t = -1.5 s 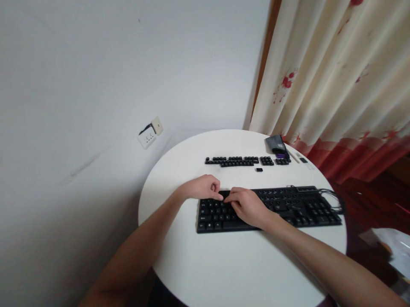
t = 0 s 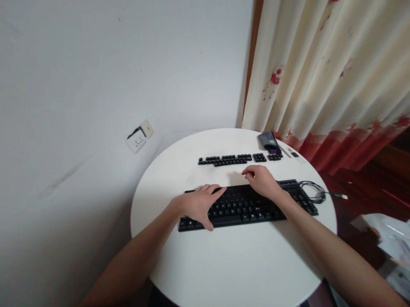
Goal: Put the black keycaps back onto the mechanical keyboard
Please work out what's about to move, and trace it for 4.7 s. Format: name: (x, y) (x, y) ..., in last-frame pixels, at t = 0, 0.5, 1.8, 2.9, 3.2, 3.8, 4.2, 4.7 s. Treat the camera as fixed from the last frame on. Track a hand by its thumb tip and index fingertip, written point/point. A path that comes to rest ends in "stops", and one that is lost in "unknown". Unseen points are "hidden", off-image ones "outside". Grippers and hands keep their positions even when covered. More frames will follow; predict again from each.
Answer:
small black keycap: (215, 165) (215, 165) (212, 170) (207, 187) (210, 198) stops
small black keycap: (219, 164) (219, 164) (219, 167) (223, 191) (222, 194) (220, 196) (216, 199) (214, 200)
left hand: (213, 232)/(227, 188) (220, 217)/(228, 181) (213, 173)/(216, 168) (210, 194)/(212, 190) (211, 206)/(214, 203) stops
right hand: (248, 174)/(242, 176) (248, 175)/(241, 176) (224, 168)/(221, 169) (224, 192)/(223, 192) (223, 195)/(222, 195) (221, 198)/(220, 198) (217, 203)/(215, 202) (216, 203)/(213, 202)

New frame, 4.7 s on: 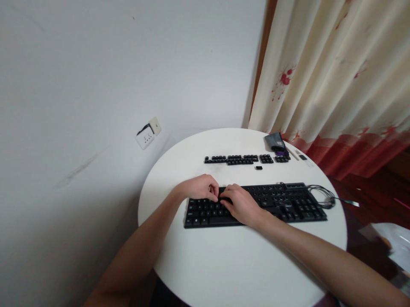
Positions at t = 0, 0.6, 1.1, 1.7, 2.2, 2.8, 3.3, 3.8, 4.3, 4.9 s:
left hand: (217, 202)/(217, 201) (217, 201)/(216, 201) (216, 202)/(215, 200) (215, 201)/(214, 199) (217, 200)/(214, 198) (223, 183)/(220, 187) (223, 178)/(222, 181) (226, 165)/(228, 162) (229, 168)/(229, 168) (231, 170)/(230, 171)
right hand: (222, 201)/(219, 201) (223, 201)/(221, 201) (216, 214)/(221, 205) (213, 214)/(221, 206) (227, 202)/(223, 206) (254, 170)/(246, 170) (267, 163)/(260, 163) (252, 164)/(246, 162) (236, 164)/(234, 166) (235, 165)/(234, 164)

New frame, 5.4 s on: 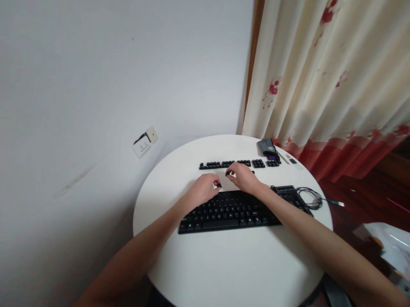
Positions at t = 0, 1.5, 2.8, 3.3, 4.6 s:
small black keycap: (218, 185) (220, 203) (221, 202) hidden hidden
small black keycap: (227, 174) (226, 203) (225, 204) hidden hidden
left hand: (218, 188)/(221, 186) (221, 207)/(222, 205) (221, 204)/(218, 205) (221, 199)/(218, 201) (221, 183)/(222, 184)
right hand: (229, 176)/(228, 175) (228, 205)/(225, 205) (226, 206)/(229, 209) (227, 201)/(234, 208) (259, 161)/(258, 169)

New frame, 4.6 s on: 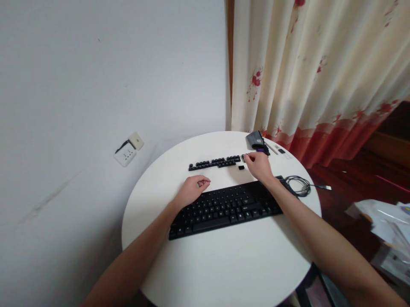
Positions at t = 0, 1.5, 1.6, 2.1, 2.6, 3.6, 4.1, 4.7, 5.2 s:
small black keycap: (220, 166) (219, 166) (220, 167) (219, 193) (222, 200) (222, 201) (222, 201) hidden hidden
small black keycap: (223, 165) (222, 164) (222, 165) (226, 189) (225, 198) stops
left hand: (209, 183)/(211, 183) (220, 170)/(221, 169) (220, 170)/(221, 169) (219, 196)/(222, 194) (221, 202)/(224, 201) (222, 202)/(223, 204) stops
right hand: (246, 155)/(246, 163) (224, 166)/(224, 166) (224, 166)/(224, 166) (228, 190)/(227, 189) (227, 200)/(226, 201) stops

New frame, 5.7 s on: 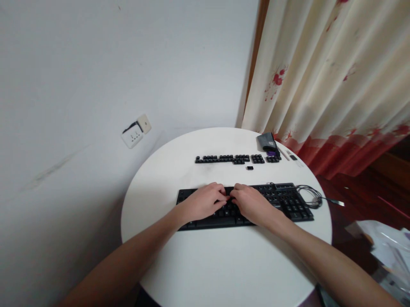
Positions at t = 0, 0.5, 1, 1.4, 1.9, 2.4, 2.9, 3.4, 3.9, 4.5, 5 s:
small black keycap: (234, 163) (234, 163) (234, 163) (234, 163) (234, 163) (234, 163) (234, 163) (234, 163) (234, 163) (235, 165) (239, 188)
small black keycap: (238, 163) (238, 163) (238, 163) (238, 163) (238, 163) (238, 163) (238, 163) (238, 163) (238, 163) (238, 165) (244, 186)
left hand: (227, 202)/(227, 207) (227, 202)/(229, 207) (228, 201)/(228, 206) (226, 202)/(226, 208) (224, 209)/(226, 206) (227, 201)/(227, 206) (225, 202)/(236, 204) (215, 176)/(220, 175) (234, 165)/(236, 161) (234, 167)/(236, 169) (239, 190)/(239, 189)
right hand: (235, 200)/(233, 202) (235, 199)/(233, 202) (235, 197)/(233, 200) (237, 200)/(234, 202) (239, 206)/(234, 205) (241, 200)/(233, 202) (251, 178)/(242, 179) (263, 166)/(254, 165) (247, 165)/(243, 162) (240, 167)/(239, 167) (246, 186)/(246, 185)

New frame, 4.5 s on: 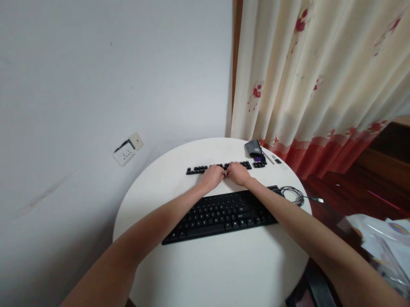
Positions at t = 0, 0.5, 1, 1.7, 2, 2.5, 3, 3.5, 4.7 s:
small black keycap: (224, 174) (227, 195) (228, 206) (228, 207) hidden hidden hidden hidden hidden
small black keycap: (227, 173) (233, 192) (231, 205) (231, 206) hidden hidden hidden hidden hidden
small black keycap: (231, 170) (231, 170) (231, 170) (231, 170) (231, 170) (231, 170) (231, 170) (231, 170) (224, 178)
left hand: (223, 176)/(225, 177) (227, 197)/(227, 196) (228, 207)/(229, 208) (230, 208)/(230, 211) (229, 209)/(229, 214) (227, 202)/(229, 207) (229, 207)/(229, 212) (224, 181)/(226, 178) (225, 179)/(227, 180)
right hand: (229, 175)/(228, 176) (233, 193)/(233, 191) (233, 205)/(232, 207) (233, 206)/(233, 210) (234, 208)/(237, 212) (235, 194)/(237, 200) (233, 205)/(233, 210) (243, 184)/(240, 184) (241, 180)/(237, 182)

